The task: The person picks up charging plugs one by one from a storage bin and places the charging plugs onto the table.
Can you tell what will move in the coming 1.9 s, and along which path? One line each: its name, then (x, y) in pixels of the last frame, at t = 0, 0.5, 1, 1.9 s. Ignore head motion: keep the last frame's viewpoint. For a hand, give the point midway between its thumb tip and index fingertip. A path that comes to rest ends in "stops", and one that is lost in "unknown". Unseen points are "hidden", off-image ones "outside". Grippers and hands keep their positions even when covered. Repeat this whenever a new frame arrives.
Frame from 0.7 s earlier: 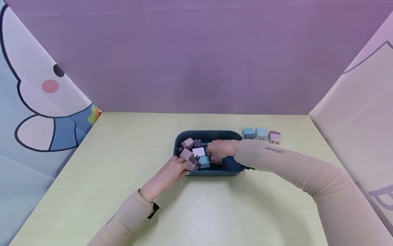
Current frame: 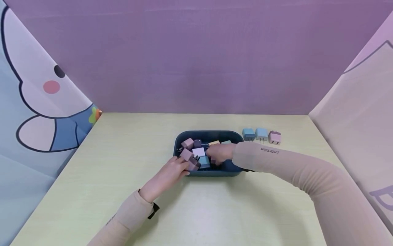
right hand: (212, 164) (214, 161) (216, 154) unknown

